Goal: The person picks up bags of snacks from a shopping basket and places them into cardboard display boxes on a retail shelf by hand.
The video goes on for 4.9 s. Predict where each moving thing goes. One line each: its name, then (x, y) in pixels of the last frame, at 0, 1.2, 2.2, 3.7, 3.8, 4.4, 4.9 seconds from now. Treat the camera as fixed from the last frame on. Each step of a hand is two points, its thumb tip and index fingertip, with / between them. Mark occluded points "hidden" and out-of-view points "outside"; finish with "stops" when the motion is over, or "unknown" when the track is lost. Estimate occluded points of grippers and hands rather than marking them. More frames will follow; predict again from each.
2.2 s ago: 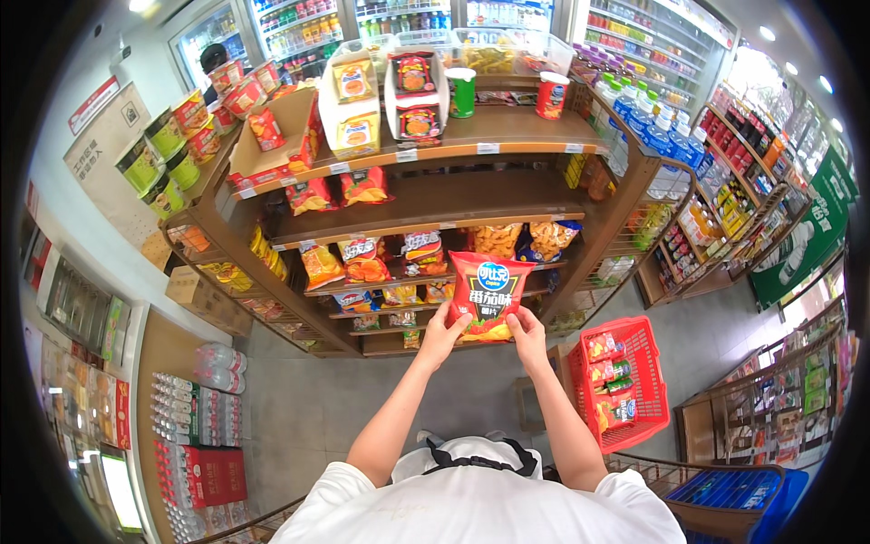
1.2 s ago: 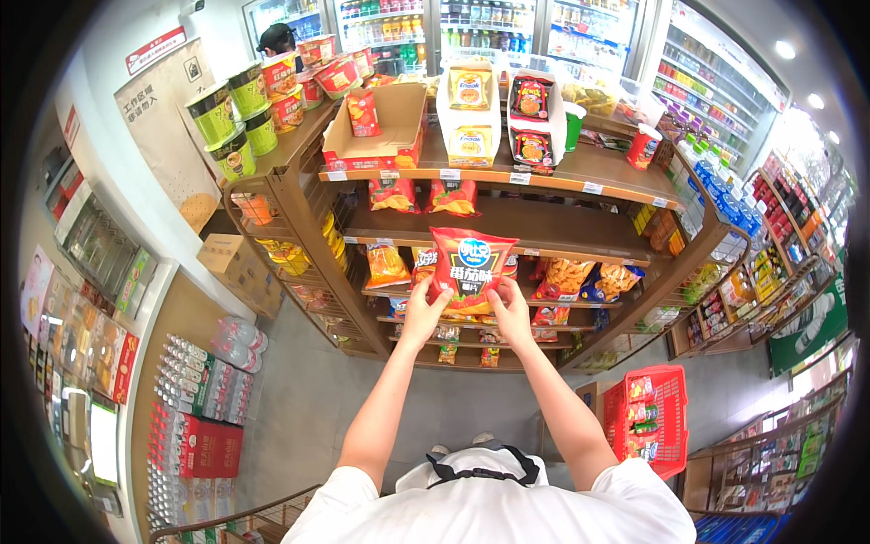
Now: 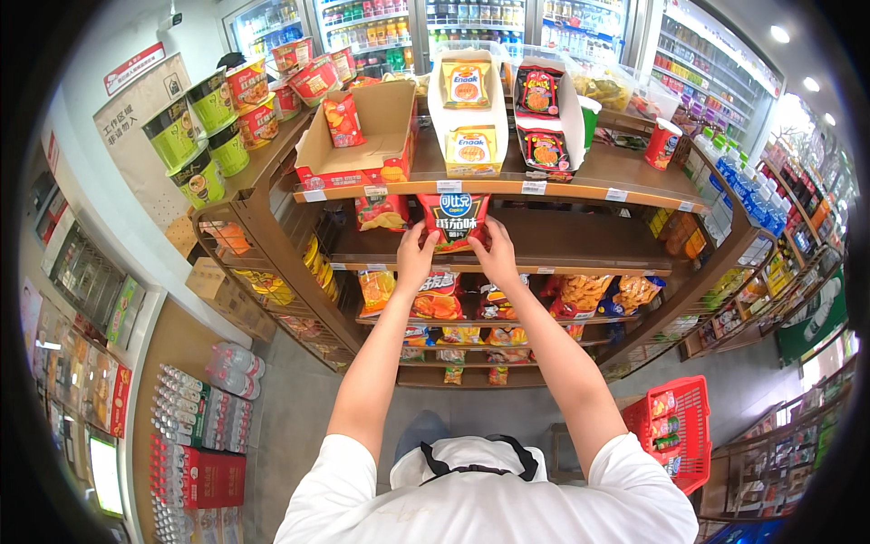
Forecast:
red tomato chip bag: (670, 465) (670, 465) (670, 465) (670, 465) (670, 465) (646, 465) (642, 465)
left hand: (436, 233)/(427, 221) (518, 286)/(516, 270) (642, 393)/(648, 388) (679, 435)/(681, 432) (676, 436)/(679, 433) (644, 453)/(644, 442) (642, 456)/(640, 448)
right hand: (472, 239)/(483, 217) (613, 310)/(614, 295) (667, 495)/(673, 486) (684, 491)/(683, 489) (682, 490)/(681, 489) (653, 478)/(643, 489) (646, 478)/(639, 484)

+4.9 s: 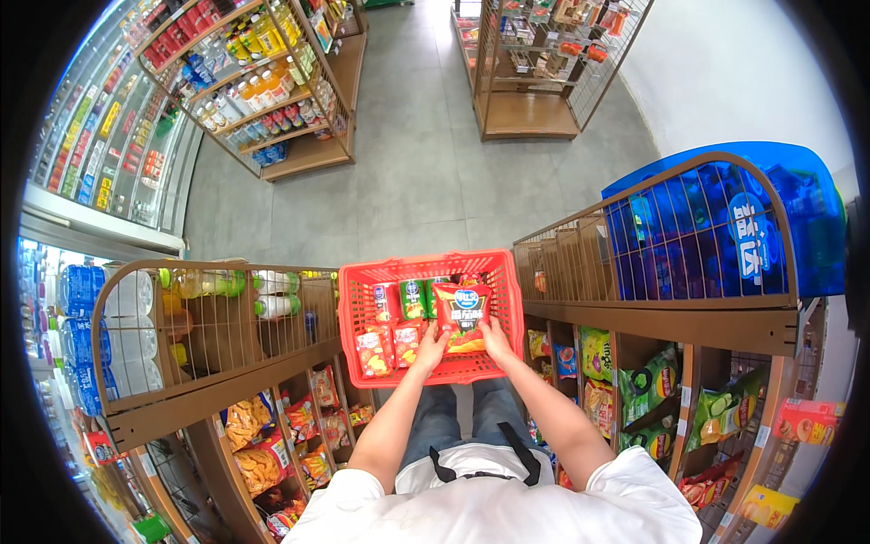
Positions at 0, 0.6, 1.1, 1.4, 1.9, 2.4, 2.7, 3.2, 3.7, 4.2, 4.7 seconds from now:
red tomato chip bag: (464, 317) (463, 315) (429, 310) (406, 317) (390, 321) (369, 362) (356, 422) (343, 512) outside outside outside
left hand: (449, 331)/(439, 319) (446, 334)/(433, 319) (415, 337)/(403, 318) (395, 342)/(383, 321) (378, 355)/(367, 333) (372, 401)/(353, 384) (372, 454)/(354, 443) (367, 530)/(354, 522) outside outside outside
right hand: (481, 321)/(489, 314) (477, 328)/(485, 314) (448, 344)/(463, 306) (426, 353)/(443, 310) (422, 353)/(429, 319) (405, 375)/(400, 334) (390, 422)/(376, 392) (369, 507)/(350, 490) outside outside outside

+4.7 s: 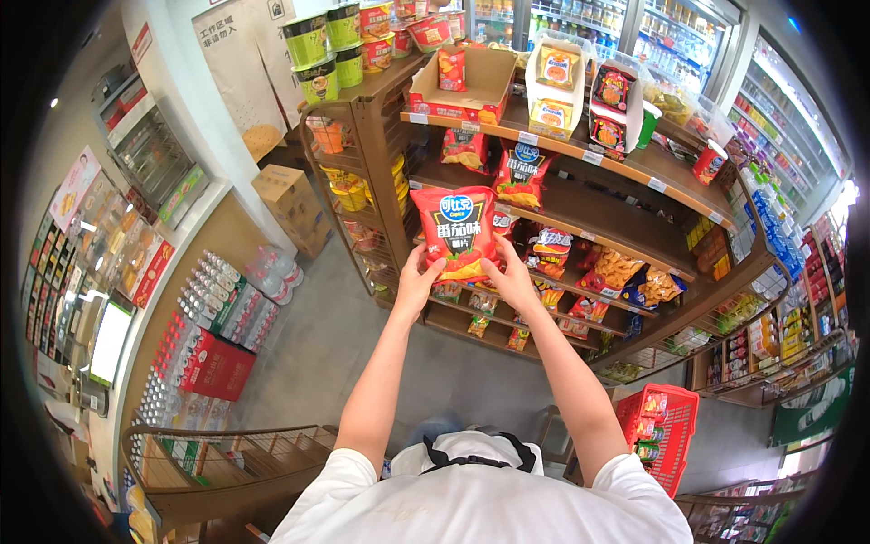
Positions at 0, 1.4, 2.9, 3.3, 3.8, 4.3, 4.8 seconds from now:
red tomato chip bag: (457, 234) (466, 165) stops
left hand: (445, 259)/(433, 243) (448, 184)/(442, 169) (474, 192)/(476, 181) (543, 231)/(550, 222) (623, 324)/(632, 319) (640, 395)/(647, 394) (660, 403)/(664, 404)
right hand: (482, 261)/(497, 235) (467, 193)/(494, 174) (538, 220)/(545, 215) (628, 307)/(626, 298) (658, 452)/(661, 440) (625, 515)/(630, 505) (641, 509)/(643, 499)

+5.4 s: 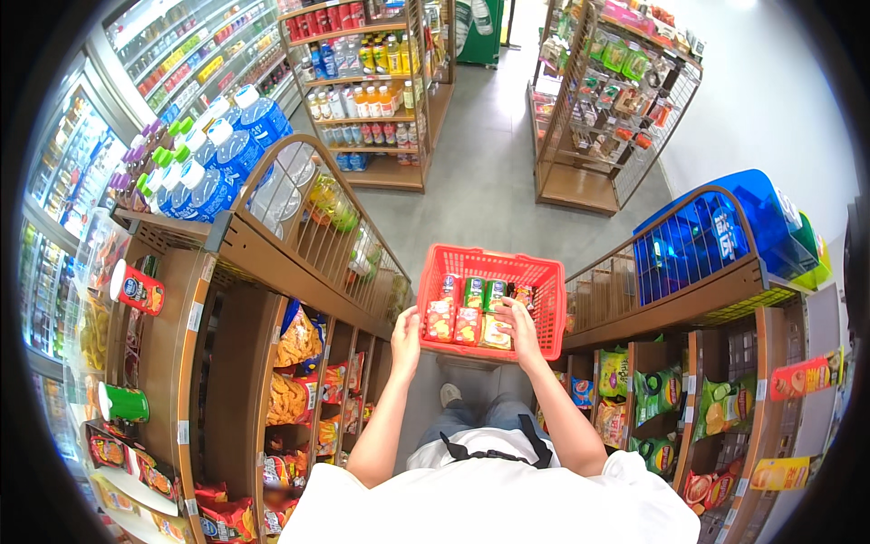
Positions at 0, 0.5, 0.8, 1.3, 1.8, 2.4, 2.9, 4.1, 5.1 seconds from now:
small red snack packet: (439, 321) (439, 321) (438, 325) (444, 319) (450, 308) (445, 322) (445, 367) (296, 530) outside
left hand: (414, 316)/(416, 308) (412, 317)/(417, 318) (425, 321)/(424, 321) (436, 323)/(429, 319) (442, 313)/(435, 300) (440, 331)/(425, 316) (444, 375)/(423, 364) (308, 537)/(283, 530) outside
right hand: (516, 305)/(503, 299) (473, 307)/(463, 308) (457, 315)/(450, 319) (452, 320)/(451, 314) (460, 314)/(461, 304) (451, 329)/(448, 317) (451, 368)/(442, 354) (309, 528)/(293, 511) outside

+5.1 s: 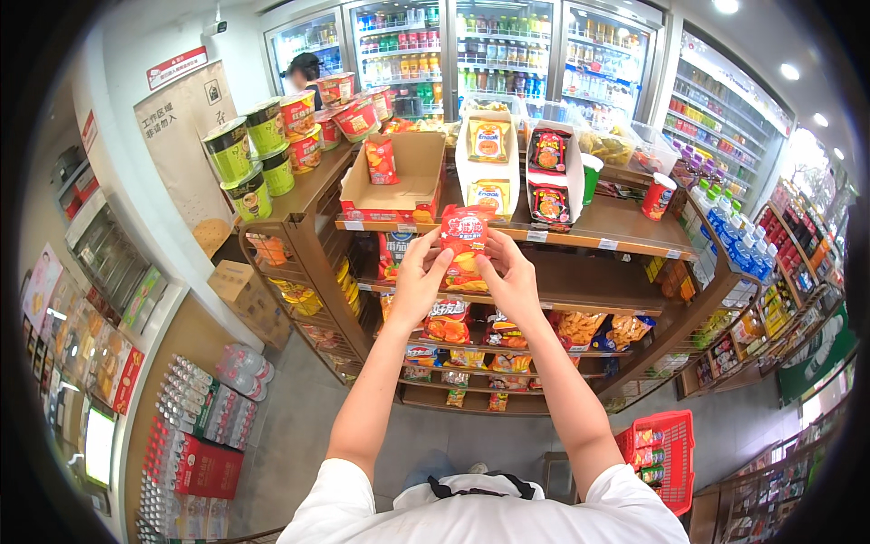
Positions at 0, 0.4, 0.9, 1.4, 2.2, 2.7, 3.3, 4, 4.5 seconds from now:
small red snack packet: (464, 241) (460, 204) (424, 151) (418, 154) stops
left hand: (450, 251)/(444, 229) (445, 213)/(440, 196) (404, 158)/(406, 144) (404, 159)/(409, 150) (410, 176)/(406, 158) (405, 177)/(398, 160) (431, 167)/(436, 149) (597, 289)/(609, 274) (686, 406)/(696, 399)
right hand: (480, 258)/(488, 228) (476, 221)/(483, 200) (439, 162)/(441, 147) (426, 159)/(431, 151) (415, 171)/(424, 161) (418, 172)/(440, 156) (475, 189)/(492, 170) (650, 343)/(664, 323) (711, 463)/(720, 449)

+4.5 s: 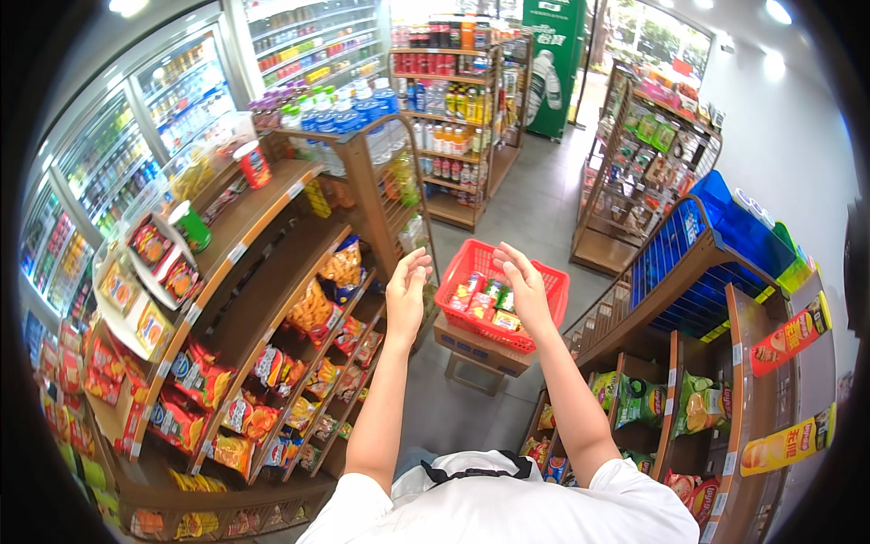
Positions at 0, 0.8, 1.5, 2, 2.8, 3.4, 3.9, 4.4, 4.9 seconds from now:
small red snack packet: (480, 306) (480, 306) (480, 306) (478, 316) (484, 312) (487, 291) (484, 292) (480, 321) (425, 343)
left hand: (420, 267)/(424, 251) (464, 268)/(469, 264) (468, 293)/(470, 297) (472, 301)/(472, 311) (479, 305)/(477, 306) (482, 294)/(481, 288) (479, 297)/(473, 287) (475, 327)/(464, 317) (422, 354)/(409, 345)
right hand: (507, 263)/(503, 245) (526, 266)/(526, 260) (508, 294)/(506, 298) (492, 314)/(487, 323) (496, 312)/(492, 318) (493, 300)/(500, 297) (489, 301)/(498, 293) (485, 327)/(491, 315) (432, 351)/(435, 334)

